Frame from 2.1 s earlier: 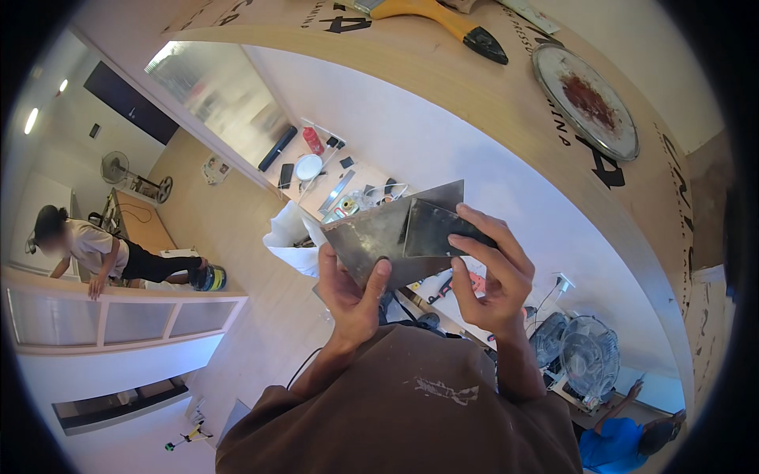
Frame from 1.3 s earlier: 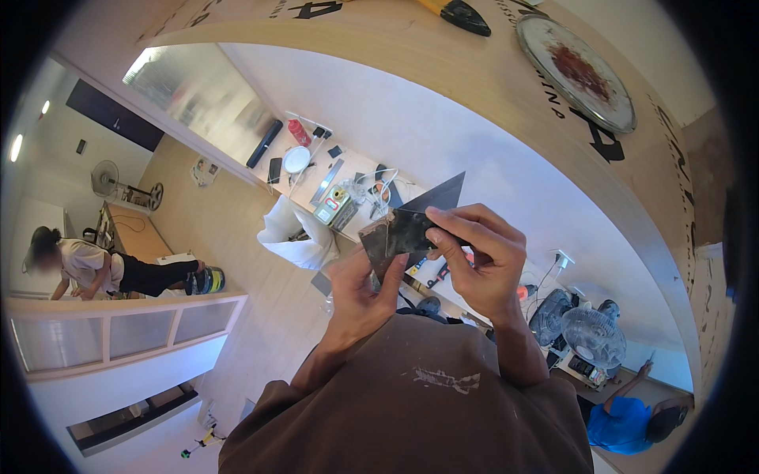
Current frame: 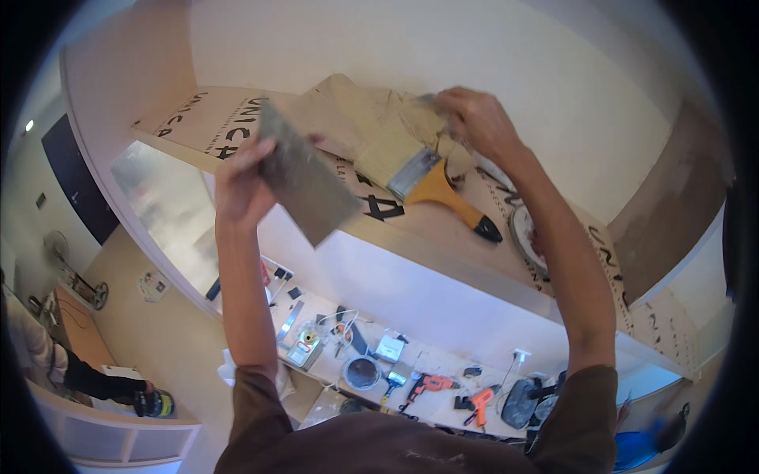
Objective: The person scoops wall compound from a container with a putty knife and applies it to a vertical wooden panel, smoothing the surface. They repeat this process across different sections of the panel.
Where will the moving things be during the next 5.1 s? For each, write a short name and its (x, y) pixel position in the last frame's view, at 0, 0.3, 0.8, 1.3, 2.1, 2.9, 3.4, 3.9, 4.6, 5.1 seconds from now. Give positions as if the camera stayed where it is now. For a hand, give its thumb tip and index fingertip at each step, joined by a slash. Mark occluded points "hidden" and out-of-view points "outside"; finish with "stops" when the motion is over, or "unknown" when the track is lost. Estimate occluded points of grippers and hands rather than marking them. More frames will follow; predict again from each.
wide rectangular metal scraper plate: (304, 175) (336, 143) (333, 141) (336, 144) (333, 142) (357, 76) (313, 66) (372, 155) (462, 312) (555, 371)
small black putty knife: (434, 104) (441, 113) (447, 96) (459, 104) (436, 79) (450, 99) (475, 89) (496, 122) (604, 301) (563, 364)
left hand: (263, 146)/(289, 138) (317, 113)/(328, 114) (311, 113)/(325, 117) (318, 118)/(330, 122) (316, 116)/(326, 118) (335, 50)/(346, 57) (285, 40)/(298, 50) (343, 142)/(351, 141) (431, 347)/(455, 356) (534, 383)/(554, 350)
right hand: (456, 113)/(439, 101) (466, 132)/(453, 120) (478, 105)/(464, 95) (461, 93)/(466, 91) (440, 70)/(437, 63) (483, 106)/(463, 99) (494, 94)/(484, 85) (521, 127)/(512, 112) (621, 302)/(624, 281) (573, 357)/(575, 345)

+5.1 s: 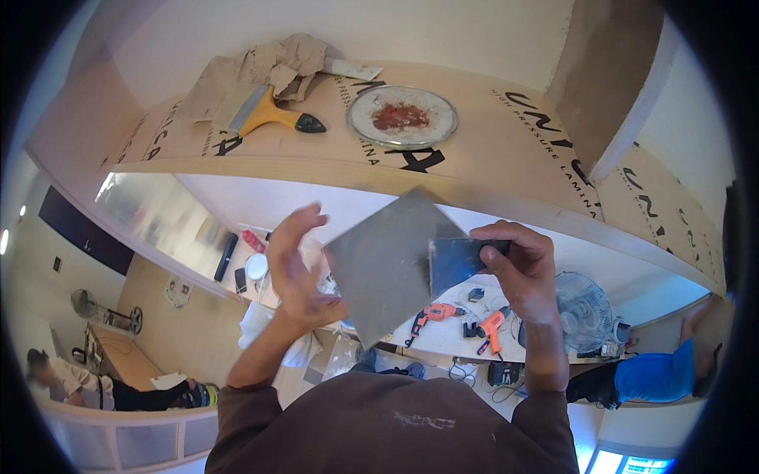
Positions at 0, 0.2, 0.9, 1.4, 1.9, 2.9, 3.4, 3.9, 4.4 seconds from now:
wide rectangular metal scraper plate: (389, 263) (396, 266) (408, 281) (404, 285) (406, 278) (406, 311) (411, 321) (415, 299) (424, 304)
small black putty knife: (461, 261) (459, 267) (480, 265) (441, 281) (419, 301) (437, 280) (427, 293) (472, 283) (448, 285)
left hand: (375, 282)/(336, 226) (324, 263)/(365, 234) (353, 267)/(393, 257) (360, 265)/(404, 258) (359, 265)/(402, 255) (367, 291)/(394, 284) (360, 285)/(419, 279) (365, 266)/(412, 265) (382, 273)/(428, 269)
right hand: (481, 252)/(471, 232) (483, 263)/(472, 245) (477, 268)/(482, 241) (445, 280)/(445, 263) (424, 302)/(421, 287) (438, 278)/(439, 264) (429, 293)/(424, 282) (470, 281)/(470, 267) (452, 284)/(451, 270)

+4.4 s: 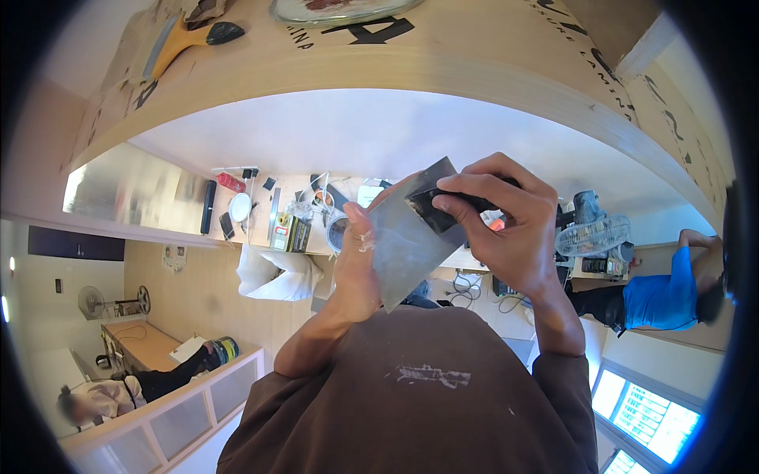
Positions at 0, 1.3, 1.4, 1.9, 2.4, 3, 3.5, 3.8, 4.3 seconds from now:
wide rectangular metal scraper plate: (412, 235) (400, 238) (400, 239) (396, 228) (395, 216) (395, 212) (382, 202) (374, 199) (355, 190)
small black putty knife: (442, 205) (433, 203) (425, 209) (398, 236) (463, 214) (414, 245) (400, 253) (396, 251) (395, 245)
left hand: (346, 200)/(413, 184) (338, 202)/(413, 179) (336, 204)/(415, 177) (321, 207)/(405, 179) (296, 194)/(384, 165) (289, 204)/(379, 165) (281, 208)/(361, 177) (275, 213)/(351, 172) (272, 206)/(323, 164)
right hand: (448, 203)/(445, 185) (437, 200)/(432, 179) (430, 203)/(425, 185) (407, 232)/(402, 215) (466, 210)/(467, 190) (421, 241)/(420, 225) (411, 246)/(407, 229) (404, 243)/(404, 228) (400, 240)/(400, 225)

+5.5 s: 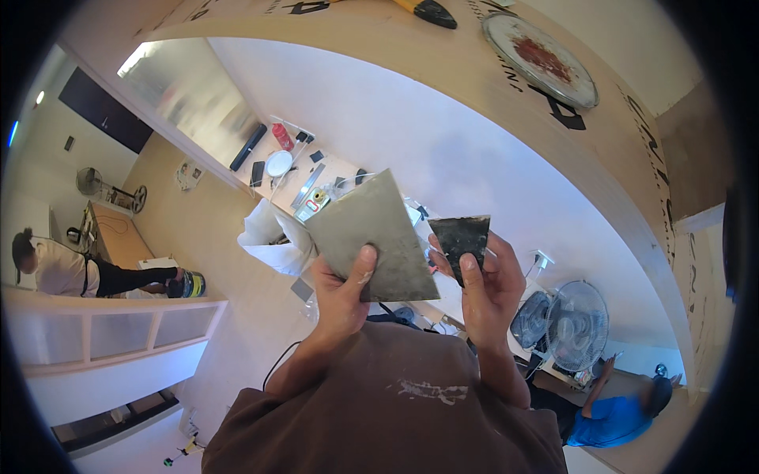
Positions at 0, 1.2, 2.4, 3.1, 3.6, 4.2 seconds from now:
wide rectangular metal scraper plate: (372, 239) (373, 230) (381, 221) (389, 221) (368, 216) (367, 257)
small black putty knife: (461, 242) (457, 248) (456, 243) (449, 249) (463, 260) (441, 264)
left hand: (364, 253)/(368, 232) (359, 241)/(365, 221) (377, 229)/(377, 216) (393, 232)/(388, 221) (368, 237)/(364, 217) (372, 269)/(354, 233)
right hand: (466, 259)/(469, 226) (457, 266)/(467, 235) (452, 258)/(458, 231) (448, 265)/(448, 239) (469, 270)/(481, 232) (444, 275)/(460, 242)

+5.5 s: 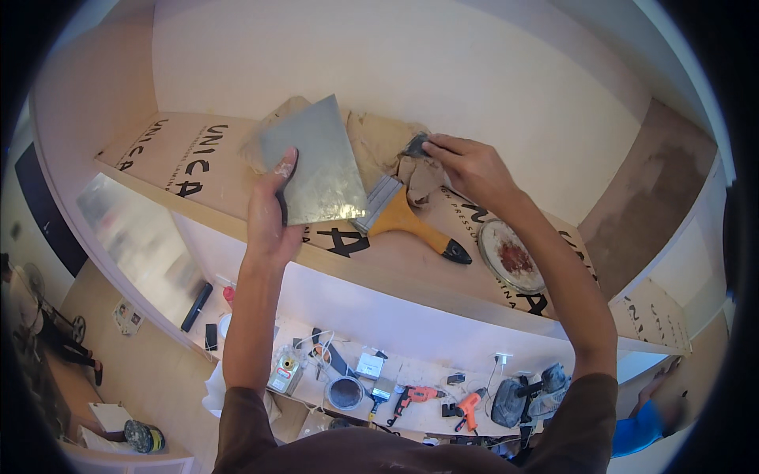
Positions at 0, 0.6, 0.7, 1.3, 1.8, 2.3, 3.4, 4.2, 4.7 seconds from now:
wide rectangular metal scraper plate: (314, 164) (270, 177) (261, 176) (557, 266) (569, 269) (563, 265) (576, 272) (583, 291) (586, 291)
small black putty knife: (417, 147) (522, 219) (580, 278) (647, 337) (643, 340) (639, 343) (695, 284) (712, 183) (714, 186)
left hand: (289, 152)/(303, 146) (227, 182)/(236, 165) (225, 189)/(224, 171) (550, 292)/(551, 258) (567, 286)/(566, 265) (568, 286)/(554, 271) (572, 290)/(567, 282) (578, 308)/(570, 304) (580, 309)/(572, 304)
right hand: (451, 161)/(432, 148) (543, 249)/(542, 229) (587, 303)/(597, 286) (643, 345)/(650, 344) (640, 344)/(648, 342) (636, 347)/(643, 342) (692, 300)/(699, 289) (715, 208)/(715, 190) (713, 205)/(716, 187)

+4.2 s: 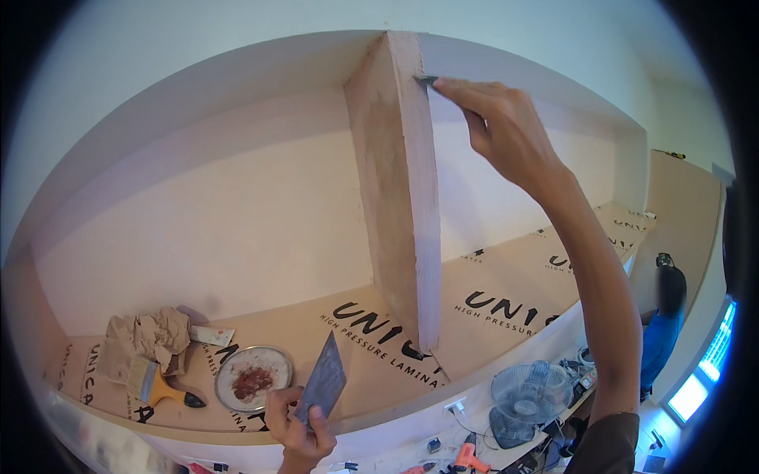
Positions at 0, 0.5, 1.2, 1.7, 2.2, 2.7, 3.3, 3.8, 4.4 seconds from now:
wide rectangular metal scraper plate: (321, 382) (322, 381) (322, 379) (324, 379) (323, 377) (319, 377) (318, 375) (314, 374) (362, 414)
small black putty knife: (429, 82) (443, 80) (431, 80) (428, 71) (423, 41) (438, 74) (428, 60) (442, 59) (385, 314)
left hand: (315, 405)/(311, 402) (315, 406)/(308, 403) (316, 404)/(310, 401) (315, 404)/(311, 400) (317, 403)/(309, 400) (312, 402)/(308, 394) (313, 398)/(305, 396) (306, 400)/(305, 391) (308, 413)/(330, 372)
right hand: (471, 101)/(442, 82) (468, 103)/(445, 76) (448, 113)/(433, 83) (450, 107)/(431, 75) (439, 66)/(426, 37) (451, 95)/(439, 64) (445, 87)/(429, 59) (455, 83)/(442, 52) (398, 331)/(386, 319)

